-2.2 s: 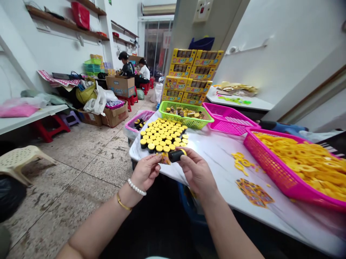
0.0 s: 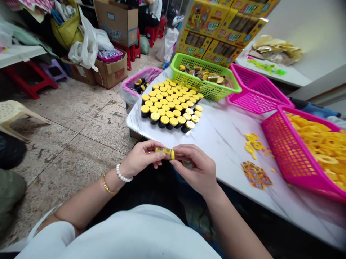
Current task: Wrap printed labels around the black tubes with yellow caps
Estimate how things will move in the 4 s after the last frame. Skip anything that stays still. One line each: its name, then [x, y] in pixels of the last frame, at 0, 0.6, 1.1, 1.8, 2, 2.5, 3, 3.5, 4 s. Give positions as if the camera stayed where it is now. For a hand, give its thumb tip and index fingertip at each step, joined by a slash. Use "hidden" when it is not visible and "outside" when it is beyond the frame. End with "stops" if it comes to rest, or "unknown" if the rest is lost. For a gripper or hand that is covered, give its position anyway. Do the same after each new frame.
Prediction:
black tube with yellow cap: [168, 154] [165, 161] [168, 154] hidden hidden hidden hidden hidden hidden
yellow printed label sleeve: hidden hidden hidden hidden hidden hidden [232, 155] [173, 152] [160, 152]
left hand: [170, 155]/[168, 151] [168, 152]/[166, 159] [171, 147]/[170, 160] [166, 169]/[155, 168] [166, 169]/[157, 171] [177, 167]/[170, 168] [187, 160]/[178, 161] [159, 152]/[159, 157] [160, 151]/[156, 155]
right hand: [172, 159]/[174, 150] [170, 162]/[169, 155] [171, 162]/[172, 154] [265, 103]/[263, 102] [267, 169]/[266, 169] [266, 172]/[268, 176] [241, 155]/[253, 155] [175, 151]/[185, 141] [171, 146]/[174, 140]

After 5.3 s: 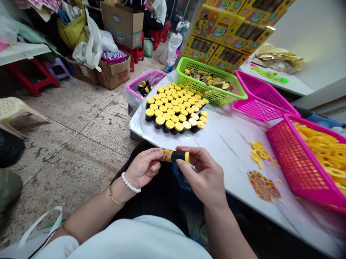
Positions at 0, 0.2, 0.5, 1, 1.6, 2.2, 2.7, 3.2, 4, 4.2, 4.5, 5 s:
black tube with yellow cap: [180, 157] [177, 159] [178, 161] [173, 159] [178, 156] [177, 162] [180, 160] [181, 157] hidden hidden hidden hidden
yellow printed label sleeve: [167, 155] [166, 156] [168, 159] [169, 158] [174, 154] [175, 159] [178, 158] [180, 155] hidden hidden hidden hidden
left hand: [165, 153]/[163, 153] [166, 152]/[164, 154] [166, 160]/[164, 150] [173, 157]/[172, 154] [178, 158]/[175, 153] [181, 152]/[174, 162] [184, 152]/[179, 165] [180, 143]/[179, 164] [180, 157]/[186, 164] [186, 161]/[195, 170] [193, 191]/[186, 186] [193, 180]/[184, 178]
right hand: [178, 159]/[181, 151] [174, 163]/[177, 154] [175, 167]/[178, 155] [182, 165]/[179, 157] [180, 162]/[183, 156] [181, 164]/[182, 156] [185, 165]/[187, 163] [182, 166]/[181, 158] [199, 179]/[197, 171] [190, 183]/[191, 181] [232, 180]/[231, 189] [291, 184]/[286, 187]

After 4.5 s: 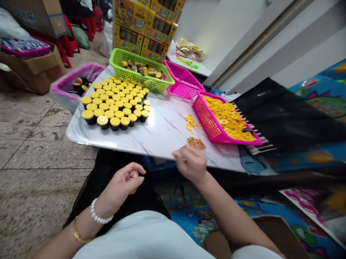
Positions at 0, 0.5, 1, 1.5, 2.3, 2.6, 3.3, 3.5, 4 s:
black tube with yellow cap: [125, 123] [125, 123] [125, 123] [125, 123] [125, 123] [125, 123] [123, 131] [126, 132] [123, 150]
yellow printed label sleeve: hidden [203, 141] [119, 161] [123, 159] [108, 163] [103, 159] [104, 146] [107, 153] [110, 153]
left hand: [147, 175]/[143, 173] [144, 166]/[140, 168] [121, 157]/[119, 160] [106, 159]/[111, 165] [112, 165]/[111, 164] [102, 155]/[102, 159] [102, 147]/[100, 148] [105, 150]/[104, 152] [109, 150]/[108, 151]
right hand: [174, 152]/[176, 159] [205, 139]/[205, 141] [119, 157]/[122, 151] [125, 153]/[127, 162] [114, 164]/[114, 169] [124, 131]/[123, 122] [120, 136]/[120, 128] [121, 134]/[128, 133] [124, 153]/[123, 145]

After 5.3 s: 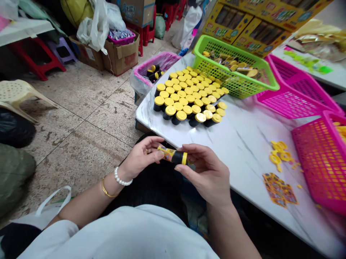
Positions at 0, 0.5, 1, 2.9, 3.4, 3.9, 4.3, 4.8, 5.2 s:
black tube with yellow cap: [178, 157] [171, 161] [172, 163] hidden hidden hidden hidden hidden hidden
yellow printed label sleeve: [167, 153] [166, 159] [169, 161] hidden hidden hidden hidden hidden hidden
yellow printed label sleeve: hidden hidden hidden hidden hidden [318, 203] [220, 153] [195, 146] [190, 145]
left hand: [166, 153]/[164, 144] [170, 156]/[174, 155] [174, 164]/[171, 157] unknown
right hand: [175, 164]/[181, 149] [175, 167]/[170, 159] [175, 168]/[176, 159] [339, 181]/[318, 180] [308, 192]/[295, 192] [340, 204]/[317, 200] [234, 159]/[231, 158] [206, 144]/[197, 155] [198, 147]/[192, 155]

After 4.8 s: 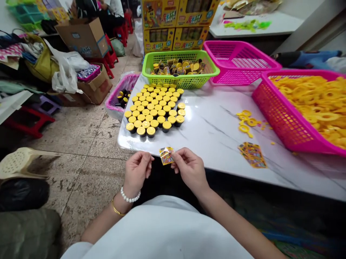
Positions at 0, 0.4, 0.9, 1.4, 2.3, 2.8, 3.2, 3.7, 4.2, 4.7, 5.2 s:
black tube with yellow cap: [167, 127] [167, 127] [167, 127] [167, 127] [167, 125] [167, 130] [165, 147] [164, 150] [162, 151] [169, 148] [165, 148]
yellow printed label sleeve: [167, 155] [163, 156] [156, 160] [151, 161] [151, 165] [144, 152] [151, 149] [152, 151] stops
left hand: [152, 153]/[153, 160] [153, 154]/[157, 164] [154, 160]/[154, 163] [153, 165]/[153, 162] [151, 165]/[151, 165] [145, 152]/[145, 153] [152, 149]/[151, 150] [152, 149]/[152, 151] stops
right hand: [171, 152]/[173, 160] [168, 156]/[169, 161] [158, 164]/[161, 169] [155, 160]/[157, 165] [166, 130]/[167, 127] [166, 133]/[166, 124] [166, 145]/[165, 141] [161, 148]/[166, 145] [159, 151]/[165, 147] [169, 144]/[170, 142] [162, 147]/[170, 146]

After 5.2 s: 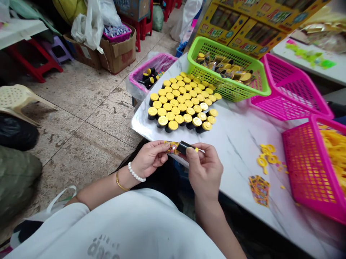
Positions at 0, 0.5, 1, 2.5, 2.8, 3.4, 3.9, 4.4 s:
black tube with yellow cap: [187, 149] [183, 156] [198, 156] [180, 164] [182, 163] [193, 160] [201, 166] [196, 163]
yellow printed label sleeve: [172, 147] [169, 151] [169, 148] [168, 157] [178, 160] [183, 158] [193, 161] [191, 157]
left hand: [173, 145]/[169, 147] [170, 148]/[168, 151] [170, 145]/[166, 148] [179, 168]/[178, 158] [183, 162]/[183, 155] [192, 150]/[182, 153] [197, 150]/[186, 158] [198, 152]/[188, 161]
right hand: [187, 147]/[191, 149] [179, 156]/[186, 152] [196, 156]/[200, 151] [180, 171]/[184, 158] [185, 171]/[189, 160] [195, 167]/[192, 153] [199, 168]/[202, 159] [195, 167]/[199, 162]

